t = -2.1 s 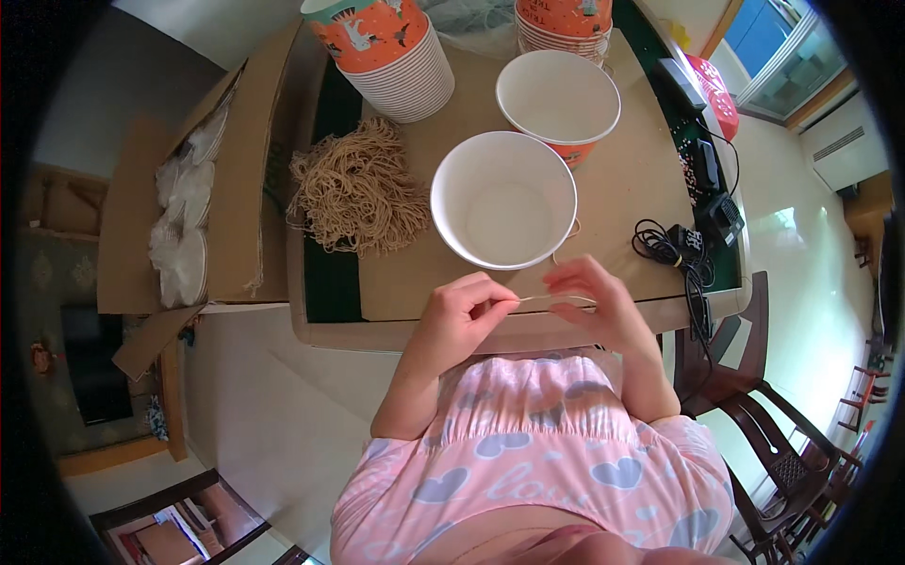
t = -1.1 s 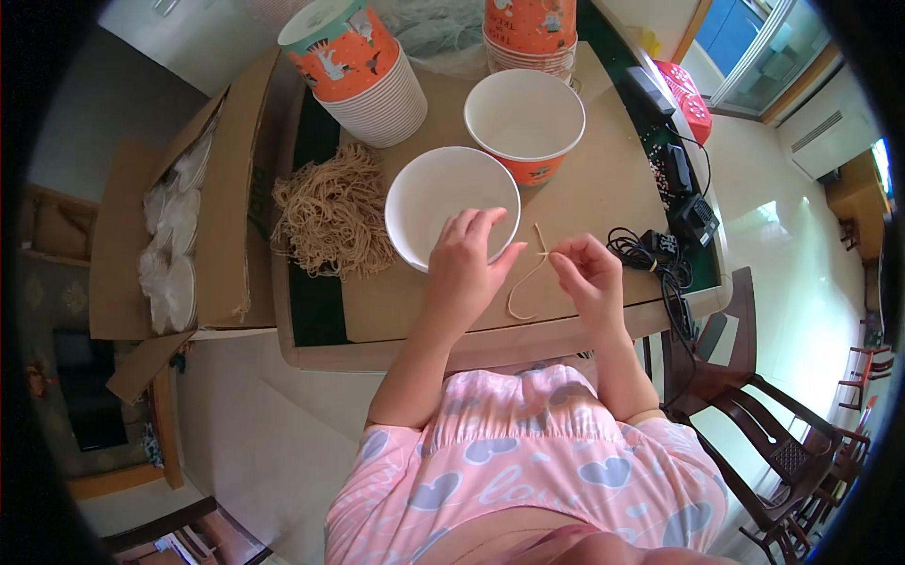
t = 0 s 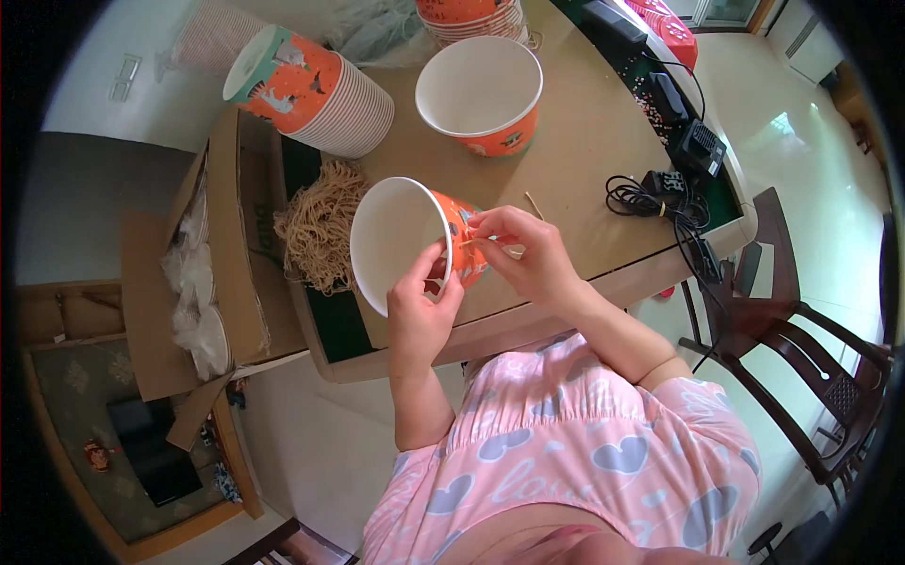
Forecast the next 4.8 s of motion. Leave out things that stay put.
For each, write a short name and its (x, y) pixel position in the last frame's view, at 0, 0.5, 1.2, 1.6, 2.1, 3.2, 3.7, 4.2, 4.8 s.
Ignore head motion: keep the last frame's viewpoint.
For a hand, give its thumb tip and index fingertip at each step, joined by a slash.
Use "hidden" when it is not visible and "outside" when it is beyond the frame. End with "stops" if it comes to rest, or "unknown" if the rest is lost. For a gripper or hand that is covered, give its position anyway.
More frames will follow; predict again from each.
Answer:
orange paper bucket with white inside: (416, 244) (416, 244) (407, 258) (400, 262) (348, 300) (380, 284) (390, 287) (404, 271) (409, 268)
piece of tan twine: (488, 242) (489, 239) (512, 277) (509, 269) (470, 266) (498, 271) (489, 244) (503, 260) (513, 252)
left hand: (454, 274)/(448, 240) (462, 272)/(454, 235) (483, 242)/(482, 232) (458, 238)/(458, 243) (449, 235)/(458, 237) (484, 241)/(488, 242) (493, 239)/(498, 245) (484, 226)/(483, 226) (517, 235)/(515, 232)
right hand: (484, 243)/(484, 234) (482, 240)/(487, 231) (497, 236)/(493, 223) (514, 236)/(508, 224) (467, 329)/(456, 312) (516, 262)/(517, 255) (511, 244)/(500, 231) (508, 234)/(509, 227) (501, 224)/(513, 224)

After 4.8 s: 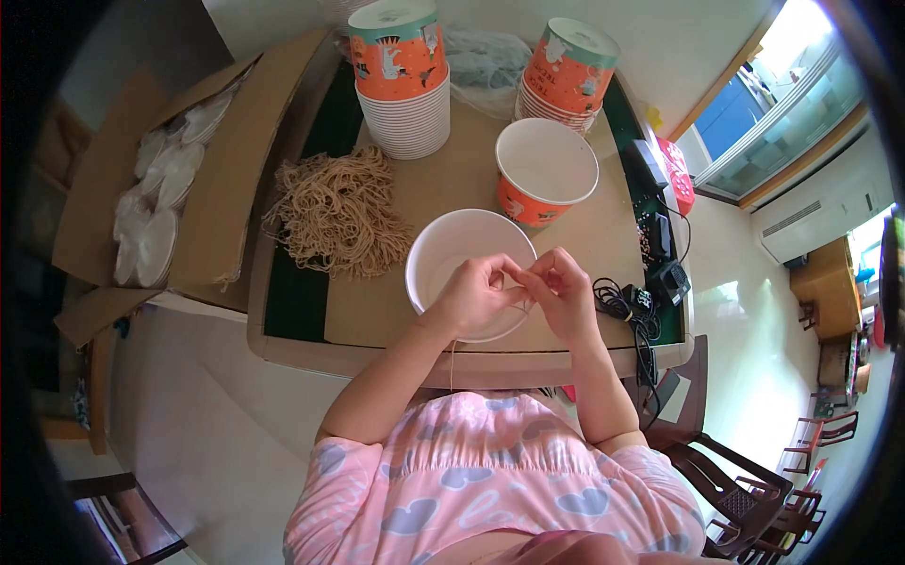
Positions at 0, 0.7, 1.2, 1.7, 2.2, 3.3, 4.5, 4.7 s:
orange paper bucket with white inside: (470, 273) (464, 266) (465, 267) (466, 265) (464, 266) (458, 251) (468, 244) (456, 242)
piece of tan twine: (518, 304) (511, 301) (512, 301) (514, 295) (513, 300) (489, 297) (490, 289) (486, 288)
left hand: (526, 291)/(522, 288) (520, 287)/(510, 287) (520, 284)/(506, 285) (512, 282)/(504, 282) (511, 288)/(505, 286) (471, 280)/(482, 282) (506, 270)/(503, 275) (503, 263)/(505, 272)
right hand: (521, 276)/(529, 281) (520, 275)/(518, 266) (526, 275)/(529, 268) (531, 281)/(530, 273) (527, 283)/(532, 275) (516, 269)/(514, 267) stops

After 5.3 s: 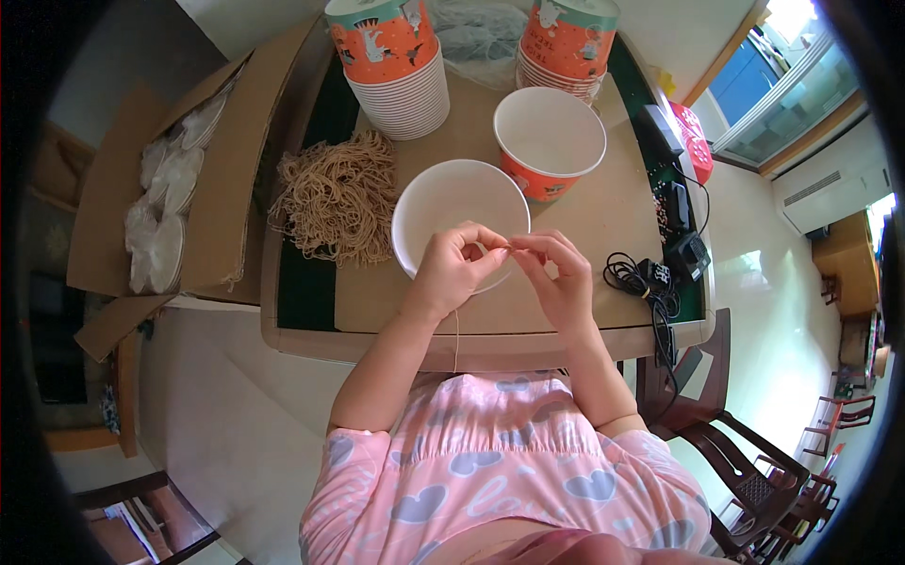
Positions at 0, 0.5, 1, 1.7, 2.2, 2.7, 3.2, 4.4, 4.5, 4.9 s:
orange paper bucket with white inside: (460, 226) (458, 230) (460, 233) (460, 245) (451, 277) stops
piece of tan twine: (495, 257) (500, 256) (493, 260) (491, 272) (491, 273) (481, 277) (485, 270) stops
left hand: (503, 249)/(506, 248) (501, 251)/(508, 246) (485, 260)/(488, 256) (481, 271)/(483, 267) (481, 274)/(483, 270) (480, 284)/(481, 268) (474, 267)/(476, 264) (481, 268)/(480, 267) (482, 268)/(480, 268) (461, 256)/(458, 256)
right hand: (521, 253)/(520, 238) (516, 252)/(522, 247) (504, 268)/(509, 256) (504, 275)/(511, 265) (500, 276)/(503, 263) (502, 278)/(504, 271) stops

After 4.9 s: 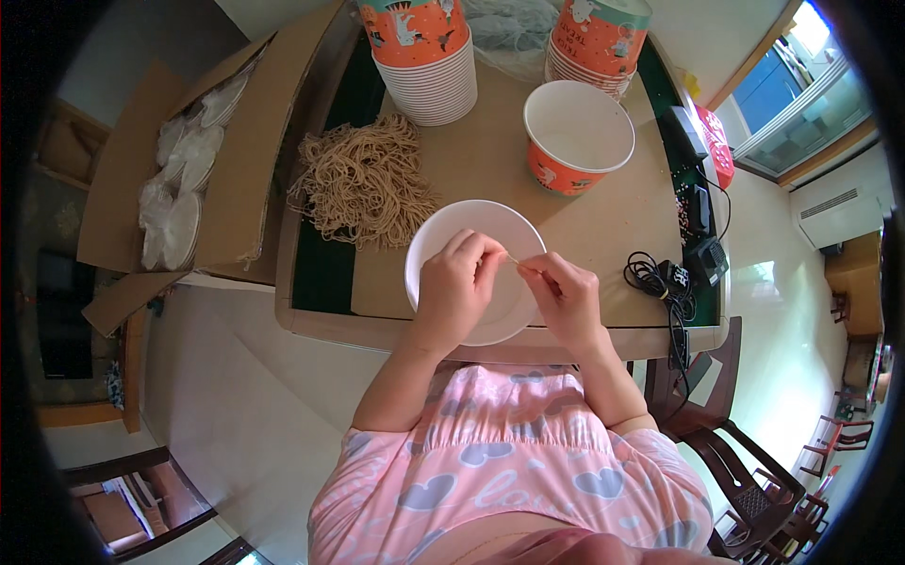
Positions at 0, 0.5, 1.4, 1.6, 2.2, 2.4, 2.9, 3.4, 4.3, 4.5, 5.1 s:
orange paper bucket with white inside: (475, 271) (483, 264) (486, 264) (487, 265) (481, 260) (481, 269) (502, 256) (490, 237) (479, 238) stops
piece of tan twine: (512, 260) (523, 256) (544, 258) (545, 268) (548, 253) (571, 245) (423, 196) (458, 249) (448, 279) (454, 281) (467, 299)
left hand: (486, 245)/(484, 245) (515, 253)/(508, 247) (535, 265)/(534, 258) (534, 266)/(531, 267) (539, 220)/(542, 232) (556, 211)/(556, 224) (366, 217)/(387, 164) (439, 298)/(460, 264) (484, 332)/(491, 324) (507, 333)/(510, 321) (556, 270)/(539, 284)
right hand: (529, 269)/(530, 267) (534, 266)/(537, 264) (543, 266)/(549, 261) (542, 278)/(551, 271) (549, 271)/(560, 261) (537, 274)/(560, 242) (534, 204)/(535, 191) (477, 334)/(472, 322) (598, 265)/(600, 256) (570, 277)/(573, 265) (553, 291)/(558, 282)

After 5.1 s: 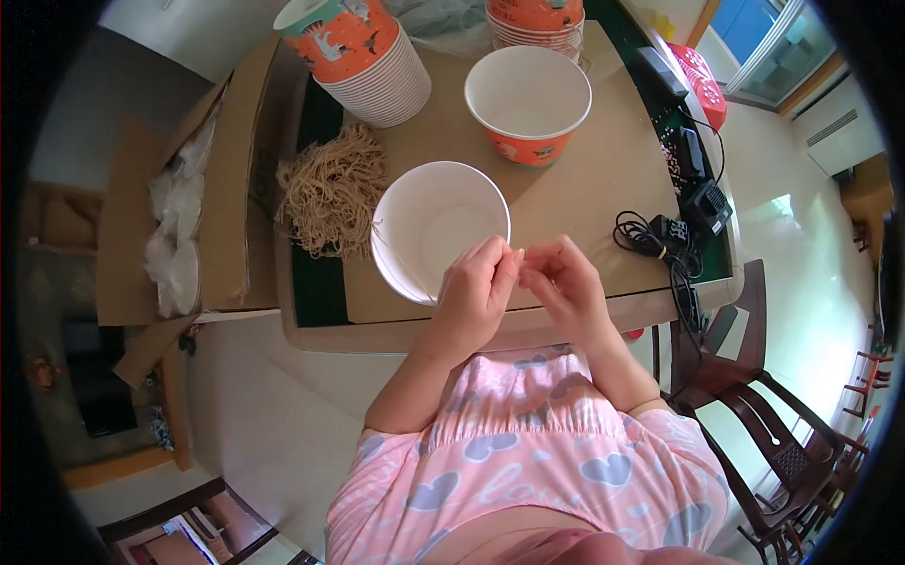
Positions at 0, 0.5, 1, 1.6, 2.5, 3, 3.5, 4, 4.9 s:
orange paper bucket with white inside: (441, 232) (441, 231) (429, 243) (444, 223) (445, 225) (449, 225) (457, 221) (457, 234) (468, 249)
piece of tan twine: (434, 297) (476, 298) (493, 276) (499, 288) (501, 282) (506, 281) (502, 289) (494, 307) (435, 268)
left hand: (519, 252)/(506, 269) (495, 278)/(489, 264) (482, 259)/(476, 242) (491, 253)/(486, 239) (496, 257)/(495, 236) (498, 259)/(498, 236) (508, 246)/(512, 239) (495, 240)/(494, 242) (522, 264)/(522, 253)
right hand: (525, 273)/(528, 262) (518, 268)/(525, 265) (494, 274)/(500, 266) (508, 259)/(519, 251) (512, 249)/(519, 243) (512, 248)/(520, 243) (519, 250)/(525, 245) (531, 264)/(532, 249) (544, 246)/(546, 241)

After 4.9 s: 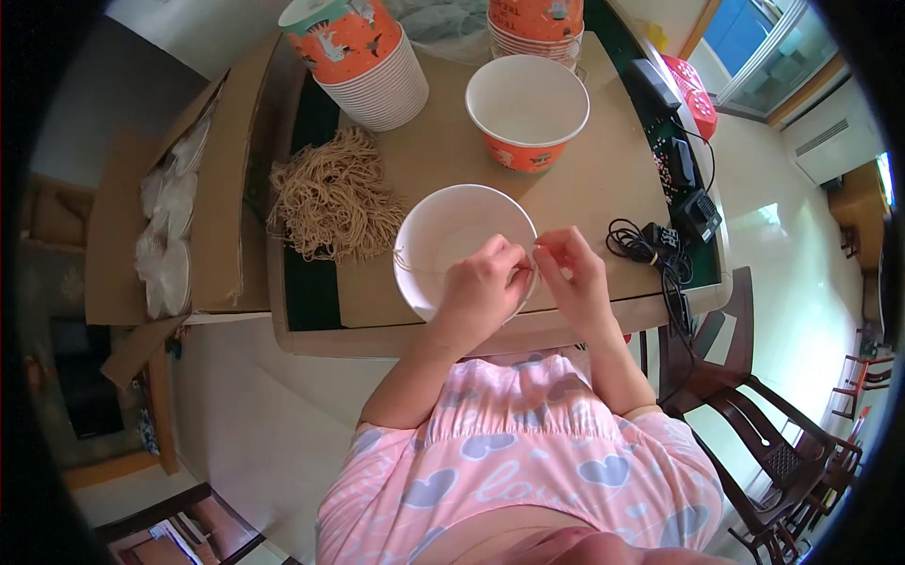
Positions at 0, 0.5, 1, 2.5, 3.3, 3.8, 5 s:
piece of tan twine: (433, 273) (491, 250) (438, 286) (510, 257) (519, 264) (516, 271) (518, 261)
left hand: (519, 270)/(519, 259) (484, 250)/(482, 232) (532, 280)/(528, 266) (487, 288)/(480, 277) (497, 268)/(501, 271) (506, 275)/(504, 271) (507, 281)/(511, 262)
right hand: (541, 252)/(543, 247) (512, 254)/(517, 246) (533, 226)/(541, 227) (523, 232)/(534, 229) (518, 246)/(528, 247) (517, 245)/(529, 247) (528, 223)/(537, 226)

